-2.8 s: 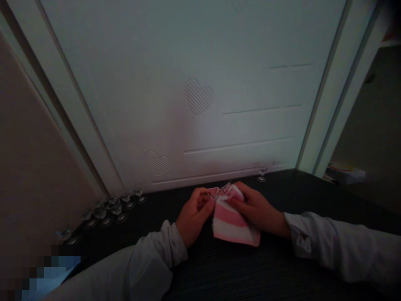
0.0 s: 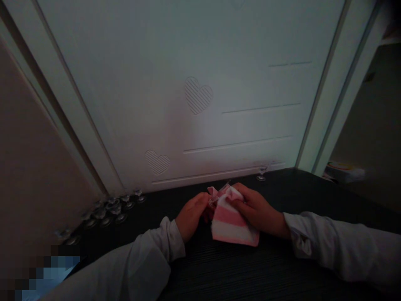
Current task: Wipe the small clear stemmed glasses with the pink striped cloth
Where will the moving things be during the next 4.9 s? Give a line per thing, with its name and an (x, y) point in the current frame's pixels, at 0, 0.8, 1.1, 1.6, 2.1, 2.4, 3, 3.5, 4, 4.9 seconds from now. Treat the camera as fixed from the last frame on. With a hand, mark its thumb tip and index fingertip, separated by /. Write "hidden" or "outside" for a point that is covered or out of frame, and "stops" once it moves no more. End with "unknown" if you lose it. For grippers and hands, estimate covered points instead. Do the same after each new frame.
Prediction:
small clear stemmed glass: (216, 199) (215, 199) (216, 197) (217, 199) (217, 204) (218, 200) (218, 203) (218, 204) (218, 208) (218, 202)
left hand: (211, 194)/(216, 206) (212, 196)/(214, 210) (218, 203)/(215, 203) (217, 202)/(217, 209) (216, 203)/(215, 216) (219, 206)/(216, 207) (219, 211)/(223, 210) (216, 214)/(220, 211) (217, 214)/(220, 210) (219, 209)/(218, 209)
right hand: (229, 199)/(225, 199) (231, 198)/(224, 200) (231, 195)/(224, 197) (229, 200)/(223, 198) (229, 210)/(224, 207) (234, 206)/(225, 205) (230, 210)/(226, 186) (228, 213)/(222, 190) (229, 217)/(222, 198) (229, 211)/(228, 195)

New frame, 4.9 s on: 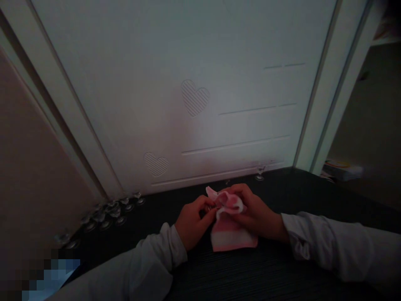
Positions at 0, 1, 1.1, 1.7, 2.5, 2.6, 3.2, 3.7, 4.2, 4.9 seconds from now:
pink and white striped cloth: (231, 224) (232, 229) (232, 229) (231, 227) (231, 226) (231, 227) (231, 227) (230, 228) (229, 238) (224, 217)
small clear stemmed glass: (217, 203) (211, 203) (211, 203) (212, 204) (212, 203) (212, 203) (213, 204) (214, 202) (211, 198) (210, 192)
left hand: (217, 210)/(216, 210) (211, 207)/(211, 207) (211, 207)/(211, 208) (213, 209)/(213, 209) (213, 207)/(214, 208) (213, 207)/(213, 207) (213, 208)/(213, 209) (214, 205)/(214, 207) (212, 203)/(213, 204) (214, 200)/(212, 204)
right hand: (227, 212)/(226, 196) (237, 204)/(220, 205) (230, 209)/(220, 204) (226, 209)/(221, 207) (229, 211)/(219, 206) (229, 211)/(217, 204) (229, 209)/(221, 208) (227, 208)/(228, 198) (224, 217)/(214, 189) (234, 192)/(228, 184)

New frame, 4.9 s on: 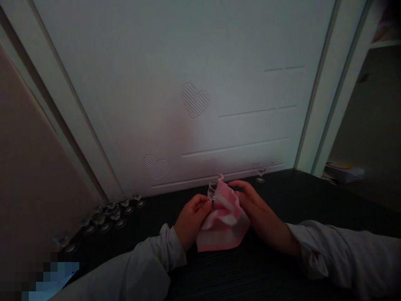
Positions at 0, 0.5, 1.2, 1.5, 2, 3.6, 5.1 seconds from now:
pink and white striped cloth: (225, 221) (226, 227) (223, 222) (228, 219) (227, 217) hidden (233, 212)
small clear stemmed glass: (211, 195) (222, 207) (217, 207) (215, 206) (212, 206) hidden (208, 199)
left hand: (215, 203)/(213, 206) (225, 218)/(225, 219) (211, 199)/(215, 204) (222, 212)/(215, 203) (217, 212)/(216, 199) (226, 236)/(239, 226) (217, 205)/(213, 202)
right hand: (235, 195)/(229, 187) (224, 216)/(221, 203) (223, 219)/(221, 214) (226, 213)/(229, 214) (223, 214)/(223, 213) unknown

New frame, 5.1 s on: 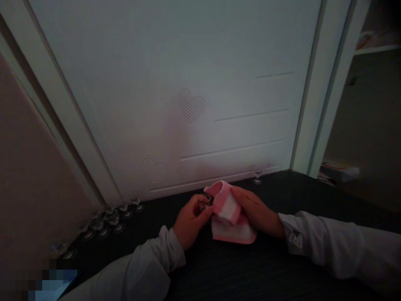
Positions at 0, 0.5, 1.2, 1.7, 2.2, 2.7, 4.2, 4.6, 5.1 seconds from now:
pink and white striped cloth: (229, 214) (230, 237) (236, 212) (227, 218) (224, 218) (226, 223) (230, 225) stops
small clear stemmed glass: (206, 201) (211, 217) (214, 205) (208, 212) hidden hidden hidden hidden hidden
left hand: (214, 208)/(210, 205) (220, 227)/(220, 221) (217, 216)/(217, 210) (215, 218)/(220, 212) (210, 215)/(214, 211) (214, 225)/(221, 226) (215, 222)/(218, 224) (215, 224)/(220, 225) (215, 227)/(219, 227)
right hand: (231, 191)/(221, 200) (221, 227)/(211, 210) (238, 180)/(225, 184) (221, 210)/(216, 193) (223, 217)/(212, 205) (226, 224)/(218, 217) (224, 227)/(213, 207) (218, 224)/(220, 218) (219, 223)/(229, 227)

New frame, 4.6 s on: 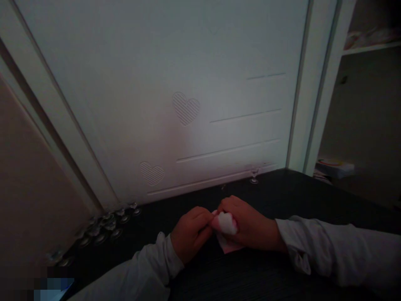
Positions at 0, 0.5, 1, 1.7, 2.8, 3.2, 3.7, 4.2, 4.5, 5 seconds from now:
pink and white striped cloth: (227, 228) (228, 230) (227, 223) (228, 223) (226, 221) (229, 221) (227, 217) (226, 220) stops
left hand: (213, 226)/(217, 227) (212, 229)/(217, 229) (210, 225)/(213, 220) (212, 227)/(216, 221) (215, 227)/(216, 224) (215, 226)/(213, 213) (217, 226)/(214, 221) (219, 231)/(212, 229) stops
right hand: (216, 226)/(217, 220) (216, 225)/(226, 229) (220, 220)/(215, 212) (218, 220)/(227, 226) (219, 222)/(220, 218) (220, 218)/(222, 215) (223, 214)/(217, 189) (217, 213)/(215, 201) (216, 214)/(216, 202) (218, 208)/(218, 207)

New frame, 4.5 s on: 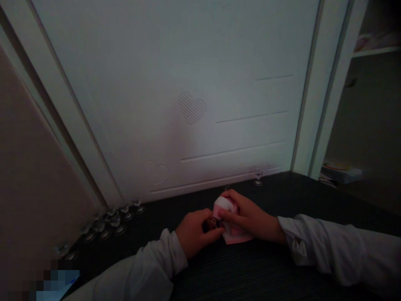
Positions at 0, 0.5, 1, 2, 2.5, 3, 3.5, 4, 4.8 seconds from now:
pink and white striped cloth: (230, 221) (230, 221) (233, 222) (238, 230) (235, 228) (235, 228) (234, 233) (232, 234) (230, 226)
small clear stemmed glass: (214, 221) (214, 219) (216, 215) (210, 214) (212, 209) (213, 214) (210, 218) (211, 216) (211, 214)
left hand: (222, 231)/(215, 229) (222, 231)/(215, 228) (222, 229)/(217, 227) (215, 218)/(217, 214) (213, 214)/(210, 202) (217, 221)/(216, 213) (217, 221)/(220, 218) stops
right hand: (220, 213)/(220, 202) (222, 208)/(222, 207) (227, 199)/(226, 207) (227, 216)/(221, 209) (230, 213)/(225, 209) (229, 216)/(223, 212) (225, 216)/(216, 214) (224, 227)/(212, 213) (223, 217)/(217, 214)

